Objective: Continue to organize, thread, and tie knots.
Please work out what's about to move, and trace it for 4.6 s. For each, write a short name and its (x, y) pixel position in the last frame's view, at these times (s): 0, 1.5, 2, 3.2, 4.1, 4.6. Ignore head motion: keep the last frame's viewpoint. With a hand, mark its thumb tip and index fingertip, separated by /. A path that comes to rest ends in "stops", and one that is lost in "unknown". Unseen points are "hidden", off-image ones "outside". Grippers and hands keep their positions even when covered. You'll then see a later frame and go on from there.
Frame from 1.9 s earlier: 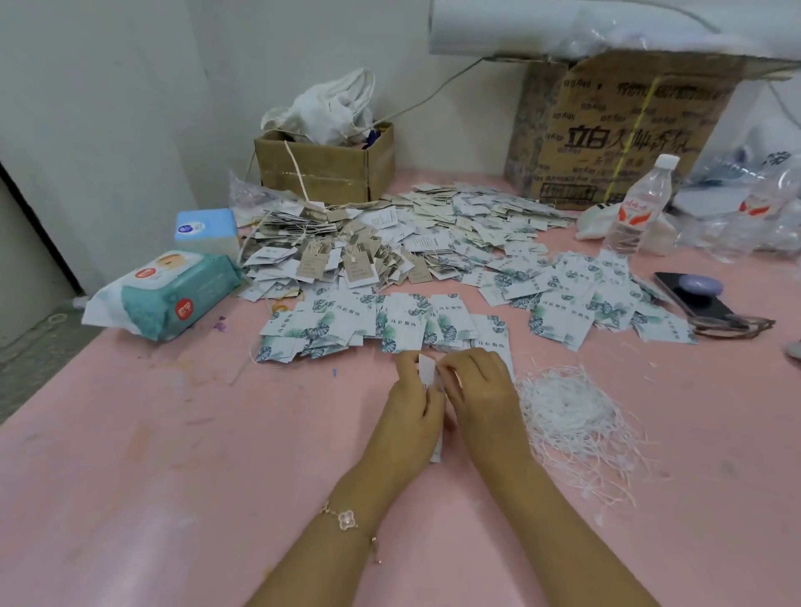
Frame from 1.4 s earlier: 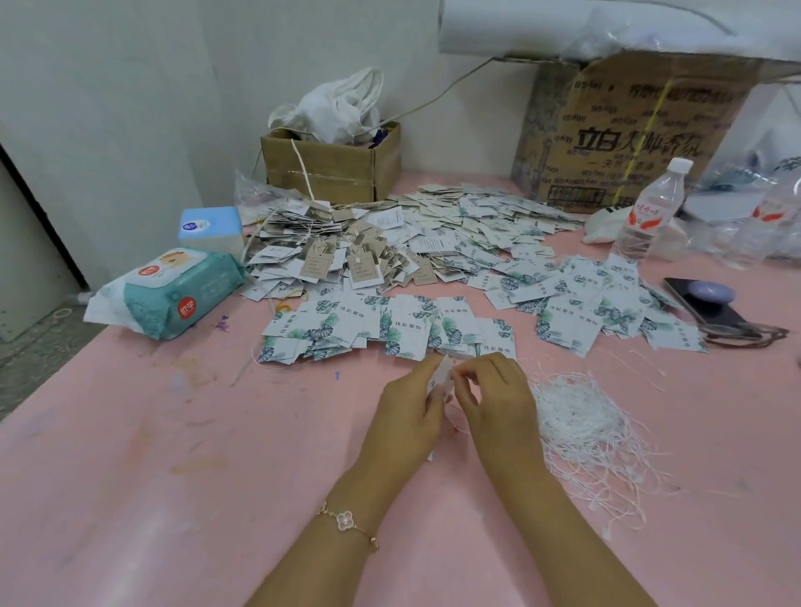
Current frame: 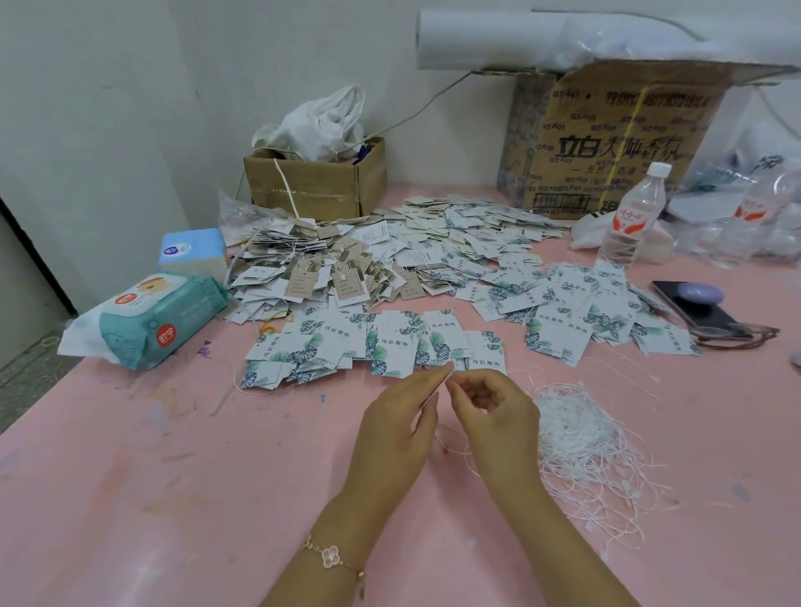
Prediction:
leaf-print paper tag set: (423, 411) (437, 415) (437, 418) (433, 440) (420, 434) (433, 445)
thin white string: (452, 441) (466, 445) (465, 449) (463, 456) (427, 382) (437, 373)
left hand: (433, 395)/(456, 357) (448, 390)/(472, 367) (448, 393)/(471, 370) (436, 394)/(451, 386) (385, 363)/(389, 359) (423, 381)/(426, 370)
right hand: (449, 385)/(449, 380) (457, 385)/(460, 385) (457, 385)/(459, 384) (437, 391)/(445, 399) (470, 373)/(466, 349) (461, 378)/(457, 363)

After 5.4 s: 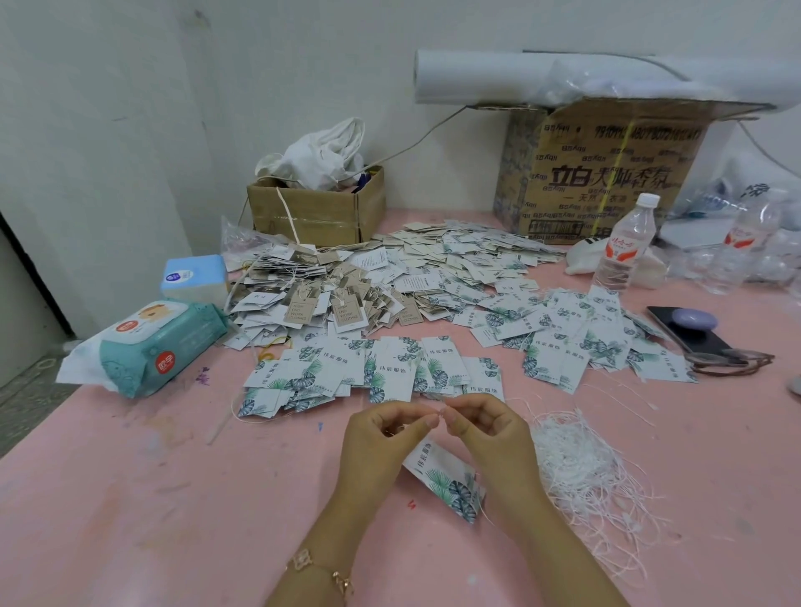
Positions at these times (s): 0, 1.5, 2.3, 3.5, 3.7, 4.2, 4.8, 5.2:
leaf-print paper tag set: (446, 478) (443, 478) (439, 471) (492, 371) (542, 369) (544, 343) stops
leaf-print paper tag: (483, 378) (483, 378) (483, 378) (483, 378) (483, 378) (483, 378) (479, 382) (499, 364)
thin white string: (438, 414) (432, 423) (412, 408) hidden hidden hidden hidden hidden
left hand: (439, 417)/(436, 412) (441, 424)/(432, 422) (391, 390)/(401, 394) (371, 389)/(377, 389) (374, 392)/(382, 388) (370, 391)/(380, 390) (369, 393)/(379, 391) (377, 390)/(394, 391)
right hand: (441, 411)/(444, 403) (436, 419)/(428, 417) (424, 425)/(430, 383) (513, 383)/(513, 389) (555, 375)/(558, 382) (518, 371)/(531, 341) (491, 436)/(487, 429) (523, 389)/(522, 389)

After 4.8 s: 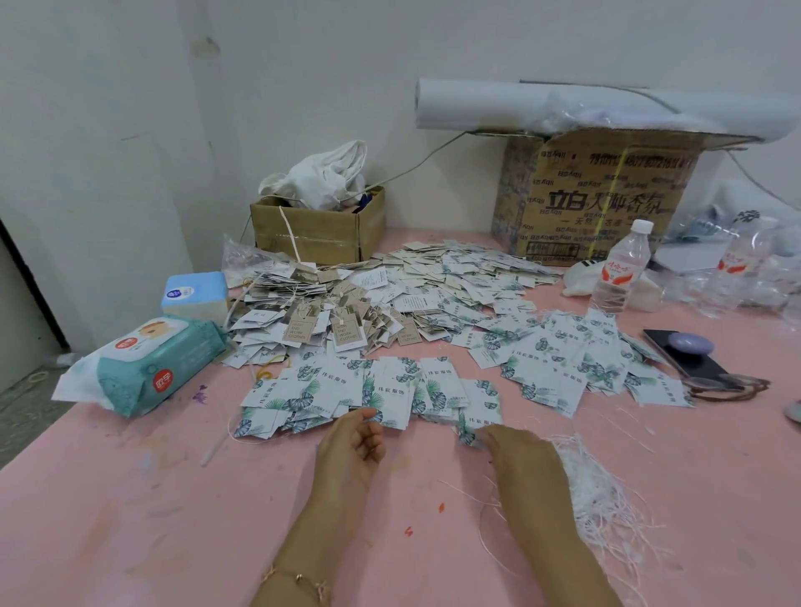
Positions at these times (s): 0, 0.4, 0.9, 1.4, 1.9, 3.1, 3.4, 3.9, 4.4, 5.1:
leaf-print paper tag: (479, 412) (506, 401) (378, 425) (332, 421) (346, 424) (390, 578) (394, 587) (387, 600) outside outside
leaf-print paper tag: (390, 392) (390, 392) (390, 392) (390, 392) (389, 390) (392, 489) (394, 504) (391, 518) (401, 548) (395, 546)
thin white string: hidden hidden hidden hidden hidden hidden hidden (489, 486) (462, 516) (503, 478)
left hand: (368, 415)/(378, 413) (375, 412)/(392, 413) (378, 418)/(386, 420) (334, 418)/(334, 403) (348, 424)/(352, 402) (398, 466)/(387, 415) (395, 482)/(397, 435) (407, 494)/(385, 419) (411, 499)/(412, 462) (405, 504)/(407, 466)
right hand: (490, 460)/(486, 454) (522, 414)/(520, 414) (424, 468)/(431, 423) (391, 435)/(395, 408) (411, 432)/(406, 413) (500, 489)/(485, 481) (486, 486)/(495, 470) (503, 477)/(504, 483) (474, 498)/(458, 483) (513, 493)/(512, 455)

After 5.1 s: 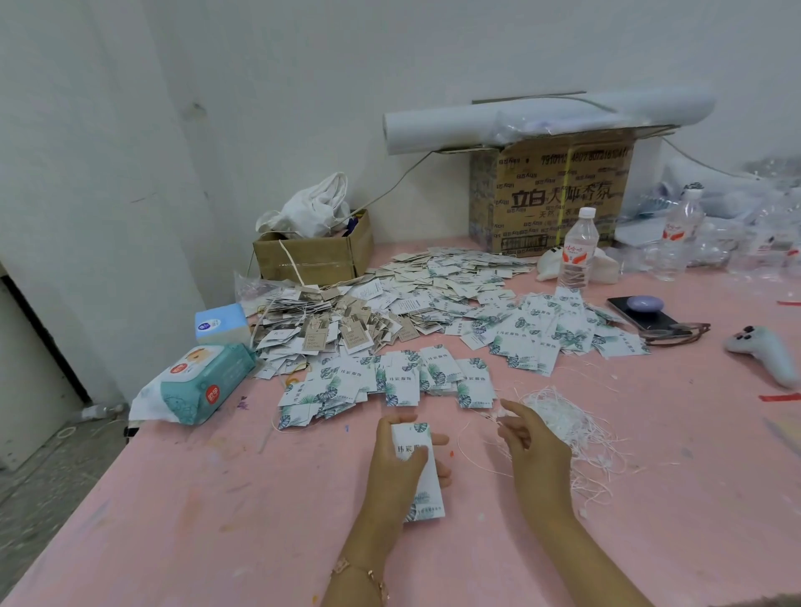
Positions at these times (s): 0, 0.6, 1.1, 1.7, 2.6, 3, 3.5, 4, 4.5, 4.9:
leaf-print paper tag: (419, 476) (419, 469) (414, 465) (411, 461) (394, 458) (397, 459) (407, 463) (415, 466) (410, 456) (392, 449)
leaf-print paper tag: (417, 467) (419, 462) (412, 458) (408, 453) (390, 450) (393, 451) (404, 454) (413, 457) (407, 449) (388, 441)
thin white string: (494, 422) (492, 419) (480, 422) (455, 430) hidden hidden hidden (443, 444) (434, 427) (430, 420)
left hand: (422, 452)/(419, 422) (423, 449)/(431, 417) (429, 444)/(435, 422) (445, 442)/(438, 430) (415, 433)/(409, 421) (425, 440)/(418, 425) (433, 450)/(429, 433) (445, 454)/(443, 448) (439, 436)/(437, 430) (413, 421)/(412, 423)
right hand: (504, 432)/(498, 403) (502, 420)/(497, 414) (488, 429)/(481, 421) (463, 436)/(461, 433) (522, 448)/(493, 402) (422, 443)/(410, 442) (433, 451)/(419, 463) (432, 444)/(420, 439) (442, 425)/(442, 436) (443, 419)/(446, 426)

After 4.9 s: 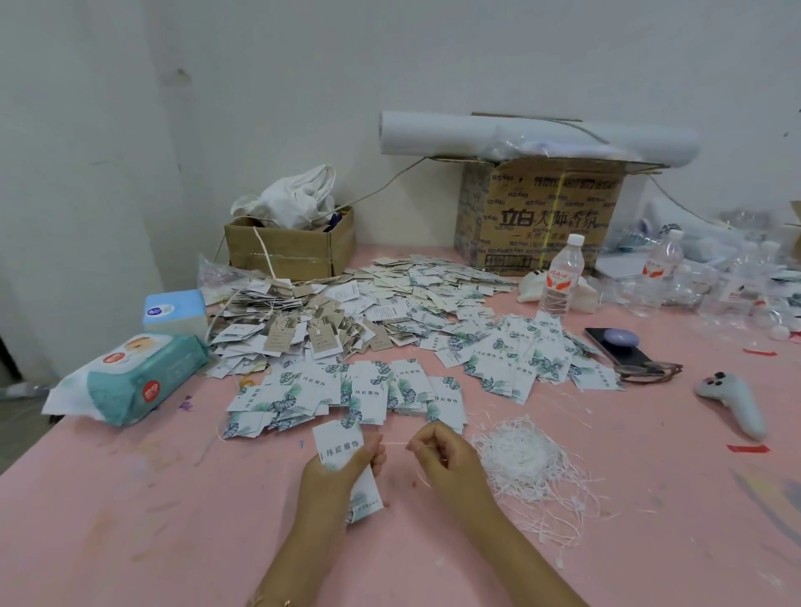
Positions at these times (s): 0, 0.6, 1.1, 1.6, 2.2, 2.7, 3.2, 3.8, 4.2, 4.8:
leaf-print paper tag: (349, 474) (349, 474) (355, 476) (366, 480) (367, 479) (369, 479) (381, 487) (399, 507) stops
leaf-print paper tag: (345, 464) (347, 464) (353, 466) (364, 470) (365, 469) (368, 469) (381, 481) (400, 500) (401, 500) (410, 496)
thin white string: (396, 444) (423, 437) (430, 435) (403, 461) (408, 455) (407, 466) (414, 457) (412, 460) (416, 459) hidden
left hand: (376, 445)/(375, 446) (375, 443)/(375, 444) (378, 452)/(382, 439) (394, 460)/(390, 442) (399, 458)/(397, 459) (406, 464)/(395, 436) (388, 474)/(394, 434) (404, 481)/(420, 455) (411, 475)/(431, 446) (412, 449)/(427, 447)
right hand: (410, 444)/(412, 453) (470, 420)/(466, 416) (482, 419)/(483, 412) (404, 466)/(399, 453) (422, 456)/(415, 472) (404, 469)/(398, 452) (418, 457)/(415, 453) (412, 460)/(413, 461) (412, 462)/(418, 461) (416, 452)/(424, 459)

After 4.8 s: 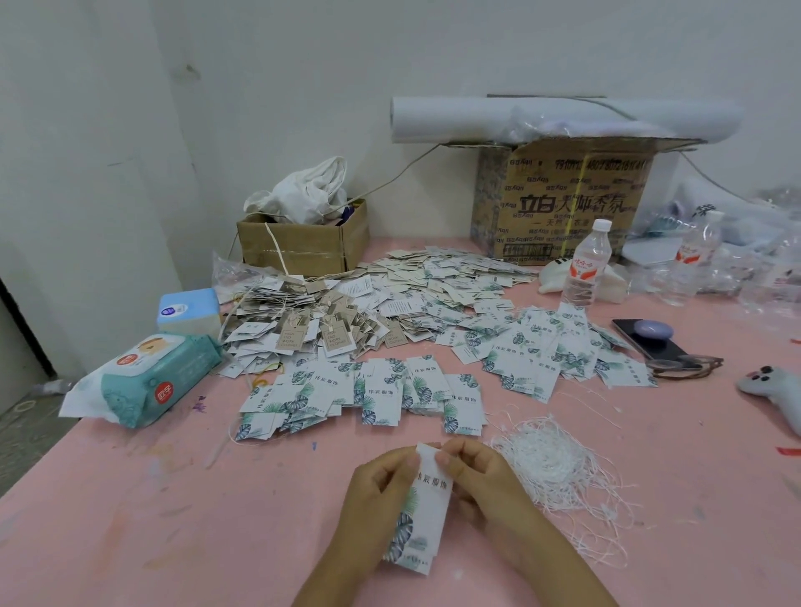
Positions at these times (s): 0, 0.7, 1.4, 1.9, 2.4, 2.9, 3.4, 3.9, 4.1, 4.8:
leaf-print paper tag: (418, 516) (411, 527) (388, 498) (385, 502) (401, 518) (425, 536) (424, 556) (430, 558) stops
leaf-print paper tag: (425, 504) (418, 514) (402, 485) (402, 485) (418, 490) (448, 508) (430, 512) (437, 517) (449, 518) (449, 519)
thin white string: hidden hidden (439, 470) (433, 457) (433, 455) (418, 463) (423, 467) (428, 472) stops
left hand: (427, 454)/(443, 453) (426, 481)/(436, 476) (365, 443)/(379, 434) (352, 431)/(356, 437) (373, 436)/(376, 445) (384, 445)/(390, 450) (400, 445)/(403, 454) (418, 460)/(418, 460) (429, 466)/(423, 457) (425, 468)/(427, 470)
right hand: (431, 457)/(440, 466) (427, 469)/(436, 475) (453, 445)/(452, 426) (461, 442)/(461, 426) (467, 440)/(466, 421) (447, 448)/(446, 437) (439, 460)/(441, 456) (430, 465)/(440, 462) (430, 465)/(434, 455) (424, 467)/(429, 469)

